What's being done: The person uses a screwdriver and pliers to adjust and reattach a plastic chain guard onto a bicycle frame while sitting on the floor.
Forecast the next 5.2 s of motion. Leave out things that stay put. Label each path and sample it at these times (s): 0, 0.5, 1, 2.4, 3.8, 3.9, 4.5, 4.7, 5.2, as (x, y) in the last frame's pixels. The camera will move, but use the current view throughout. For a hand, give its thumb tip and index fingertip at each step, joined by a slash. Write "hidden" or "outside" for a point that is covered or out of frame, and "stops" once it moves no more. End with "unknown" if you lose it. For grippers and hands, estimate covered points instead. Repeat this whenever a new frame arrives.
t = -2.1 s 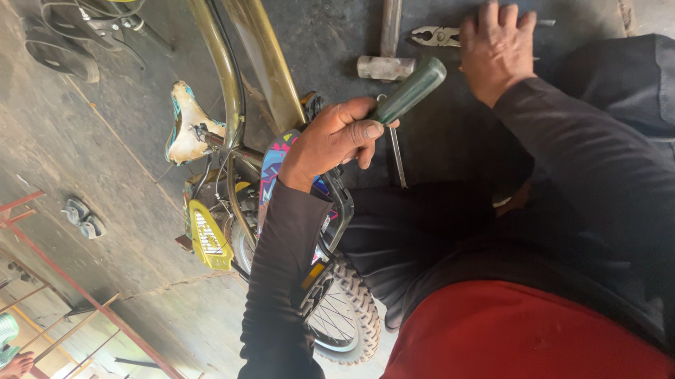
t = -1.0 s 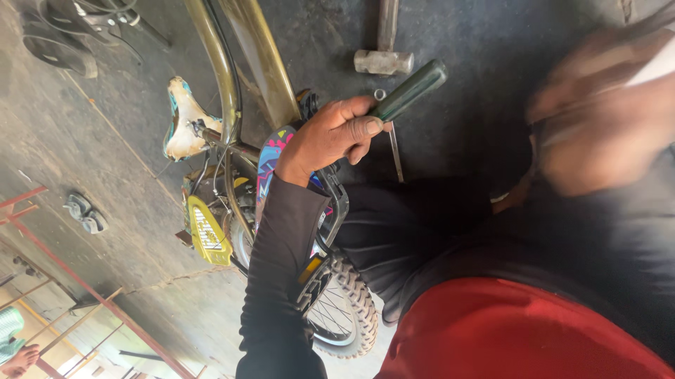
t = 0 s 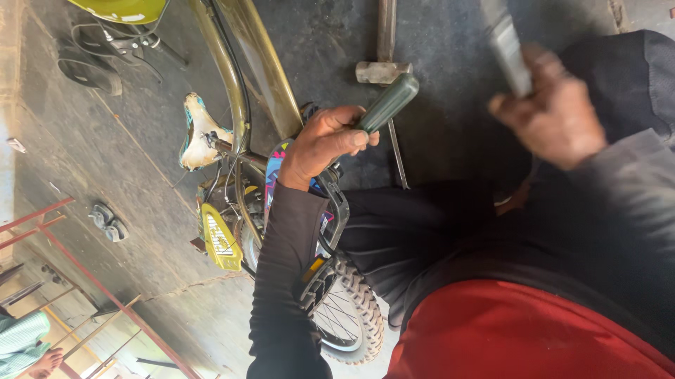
green-handled screwdriver: (371, 121) (361, 129) (359, 109) (364, 123) (299, 122) (278, 141) (408, 217) (410, 178) (414, 161)
metal pliers: (508, 51) (437, 107) (514, 57) (556, 68) (454, 104) (450, 104) (457, 104) stops
colorful plastic chain guard: (302, 202) (302, 202) (302, 202) (302, 202) (302, 202) (302, 202) (305, 211) (306, 216) (302, 223)
left hand: (363, 140)/(375, 136) (364, 153)/(366, 129) (356, 130)/(354, 124) (361, 143)/(365, 134) (291, 134)/(311, 112) (278, 152)/(294, 139) (295, 163)/(286, 142) (307, 146)/(295, 140) (271, 164)/(262, 169)
right hand: (501, 104)/(518, 52) (476, 149)/(480, 83) (502, 124)/(515, 59) (517, 87)/(498, 88) (450, 129)/(470, 104) (439, 133)/(451, 86) (425, 236)/(426, 215) (430, 196)/(435, 183) (431, 177)/(438, 164)

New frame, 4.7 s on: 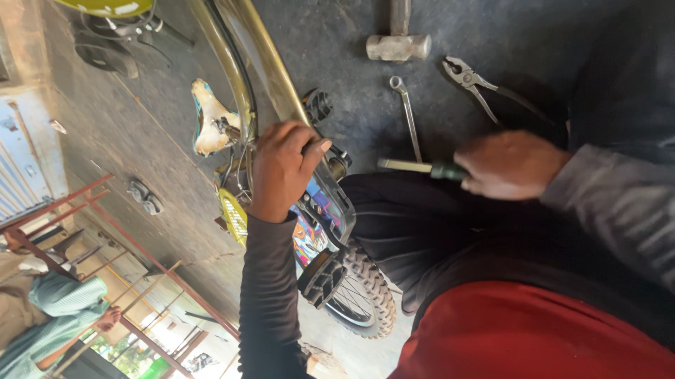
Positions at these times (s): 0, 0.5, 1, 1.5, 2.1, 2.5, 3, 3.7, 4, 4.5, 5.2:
green-handled screwdriver: (445, 171) (450, 152) (450, 153) (449, 151) (451, 146) (449, 145) (450, 146) (442, 144) (382, 150) (331, 144) (347, 143)
colorful plastic chain guard: (319, 211) (315, 218) (318, 218) (319, 225) (320, 224) (321, 220) (321, 220) (321, 218) (316, 219) (314, 211) (325, 209)
left hand: (326, 142)/(314, 137) (291, 161)/(285, 166) (298, 146)/(303, 144) (304, 157)/(302, 157) (326, 156)/(314, 168) (309, 177)/(311, 164) (322, 205)/(312, 162) (323, 199)/(313, 163) (318, 204)/(302, 164) (322, 194)/(300, 145) (338, 193)/(310, 119)
right hand: (467, 190)/(475, 175) (470, 168)/(479, 154) (469, 169)/(479, 159) (469, 166)/(478, 155) (470, 162)/(477, 149) (469, 160)/(475, 149) (469, 156)/(475, 148) (461, 158)/(466, 145) (393, 179)/(379, 164) (339, 177)/(317, 164) (352, 173)/(336, 158)

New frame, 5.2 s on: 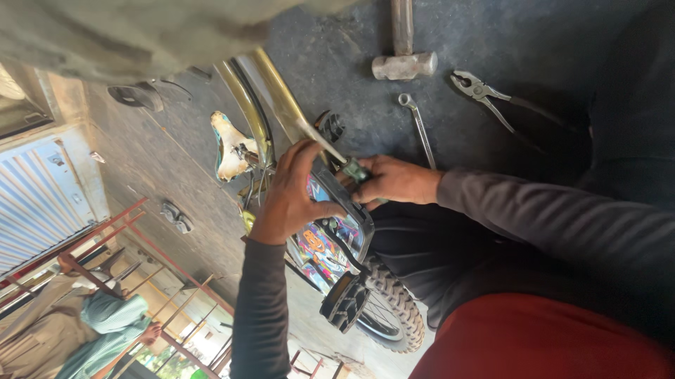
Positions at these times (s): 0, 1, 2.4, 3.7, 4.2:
green-handled screwdriver: (353, 168) (440, 190) (446, 226) (478, 228) (431, 223)
colorful plastic chain guard: (330, 227) (350, 227) (291, 235) (289, 245) (280, 246)
left hand: (343, 214)/(321, 144) (376, 224)/(331, 155) (376, 186)/(363, 175) (381, 194)/(363, 184) (362, 189)/(351, 180)
right hand: (356, 197)/(342, 182) (466, 209)/(429, 176) (471, 246)/(443, 213) (487, 239)/(474, 204) (451, 241)/(430, 206)

